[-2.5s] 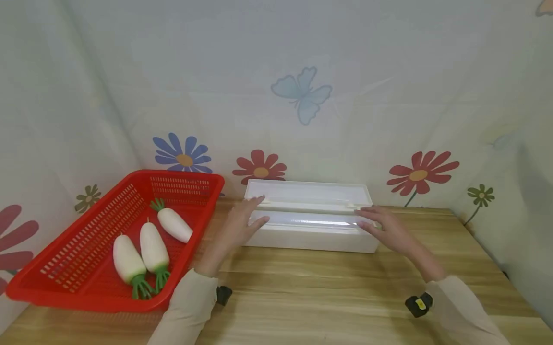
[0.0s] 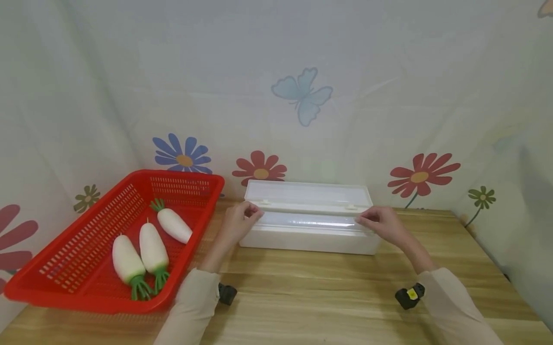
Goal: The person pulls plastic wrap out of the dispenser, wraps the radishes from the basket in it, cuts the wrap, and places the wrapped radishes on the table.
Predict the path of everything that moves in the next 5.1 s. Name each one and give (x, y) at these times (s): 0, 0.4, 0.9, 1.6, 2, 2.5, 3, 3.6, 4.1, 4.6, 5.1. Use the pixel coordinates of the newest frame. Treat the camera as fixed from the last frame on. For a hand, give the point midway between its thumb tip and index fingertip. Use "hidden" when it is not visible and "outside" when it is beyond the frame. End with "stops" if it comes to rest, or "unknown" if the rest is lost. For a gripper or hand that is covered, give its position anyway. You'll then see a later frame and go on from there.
sheet of clear plastic wrap: (308, 220) (309, 219) (310, 211) (311, 198) (312, 191) (314, 185) (320, 216) (314, 266) (312, 280) stops
left hand: (256, 211) (255, 211) (254, 198) (247, 174) (243, 165) (237, 156) (235, 204) (230, 288) (231, 321) (238, 328) (242, 329)
right hand: (350, 220) (352, 218) (357, 207) (368, 181) (377, 170) (388, 158) (402, 212) (401, 299) (387, 320) (373, 327) (362, 312)

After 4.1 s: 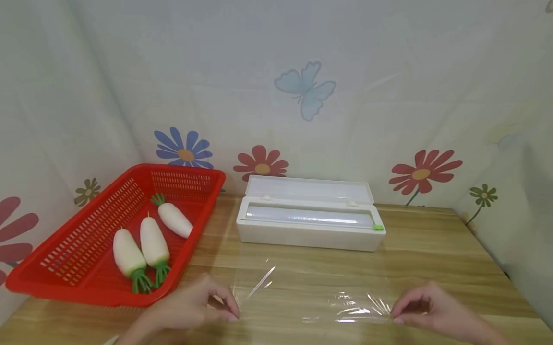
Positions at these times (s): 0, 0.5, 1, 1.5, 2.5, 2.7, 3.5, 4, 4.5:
left hand: (232, 315) (239, 322) (242, 324) (244, 320) (230, 272) (208, 252) (152, 239) (137, 243) (165, 253)
right hand: (388, 315) (373, 323) (362, 308) (361, 327) (362, 311) stops

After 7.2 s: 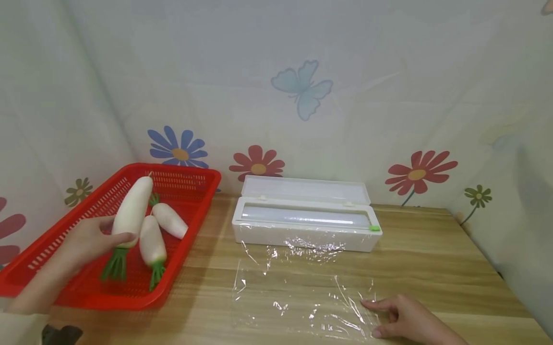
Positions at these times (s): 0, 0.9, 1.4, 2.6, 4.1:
white radish with green leaves: (130, 217) (264, 244) (309, 274) (308, 280) (303, 273)
left hand: (132, 225) (248, 246) (288, 272) (289, 274) (243, 301)

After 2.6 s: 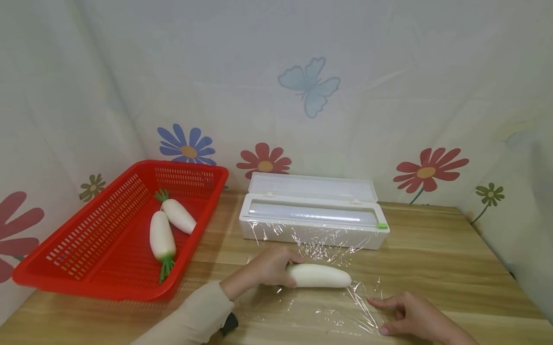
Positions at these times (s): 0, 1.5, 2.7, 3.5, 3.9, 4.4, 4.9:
white radish with green leaves: (314, 276) (309, 270) (309, 270) (309, 270) (309, 270) (308, 259) (308, 259)
sheet of clear plastic wrap: (313, 292) (311, 283) (311, 282) (312, 277) (313, 269) (314, 251) (312, 249)
left hand: (295, 270) (249, 295) (248, 300) (244, 292) (244, 275) (250, 239) (253, 229)
right hand: (364, 310) (366, 308) (366, 297) (373, 304) (374, 294) (371, 249) (360, 240)

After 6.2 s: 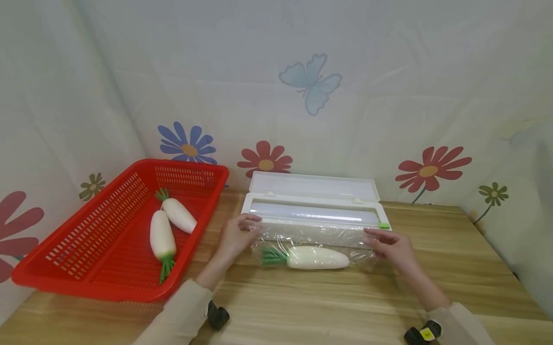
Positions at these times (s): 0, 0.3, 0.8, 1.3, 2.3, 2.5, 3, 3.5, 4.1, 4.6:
green slide cutter: (385, 225) (385, 225) (385, 225) (385, 225) (382, 223) (378, 223) (366, 224) (355, 224) (302, 220) (275, 218)
left hand: (257, 224) (257, 223) (250, 220) (286, 211) (380, 223) (380, 223) (375, 224) (349, 222) (298, 218) (274, 216)
right hand: (356, 232) (357, 233) (367, 232) (382, 223) (376, 223) stops

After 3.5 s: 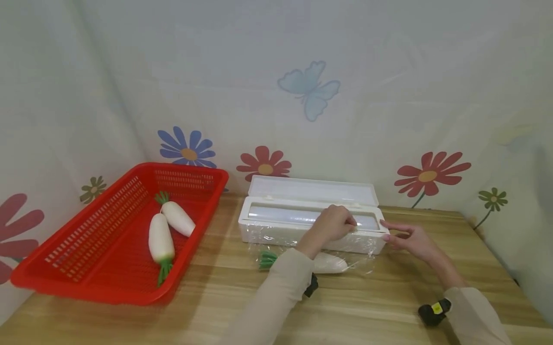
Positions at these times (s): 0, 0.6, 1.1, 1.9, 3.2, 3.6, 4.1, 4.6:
white radish with green leaves: (321, 263) (321, 263) (321, 263) (321, 263) (321, 263) (303, 263) (305, 270) (303, 266)
sheet of clear plastic wrap: (287, 245) (287, 245) (287, 245) (287, 245) (311, 252) (308, 253) (309, 266) (308, 265)
green slide cutter: (353, 228) (300, 224) (274, 221) hidden (245, 217) stops
left hand: (348, 226) (297, 221) (272, 220) (250, 217) (249, 235) (252, 239) (251, 247) (247, 249)
right hand: (374, 226) (375, 227) (375, 227) (374, 226) (365, 246) (355, 252) (357, 256) (365, 260)

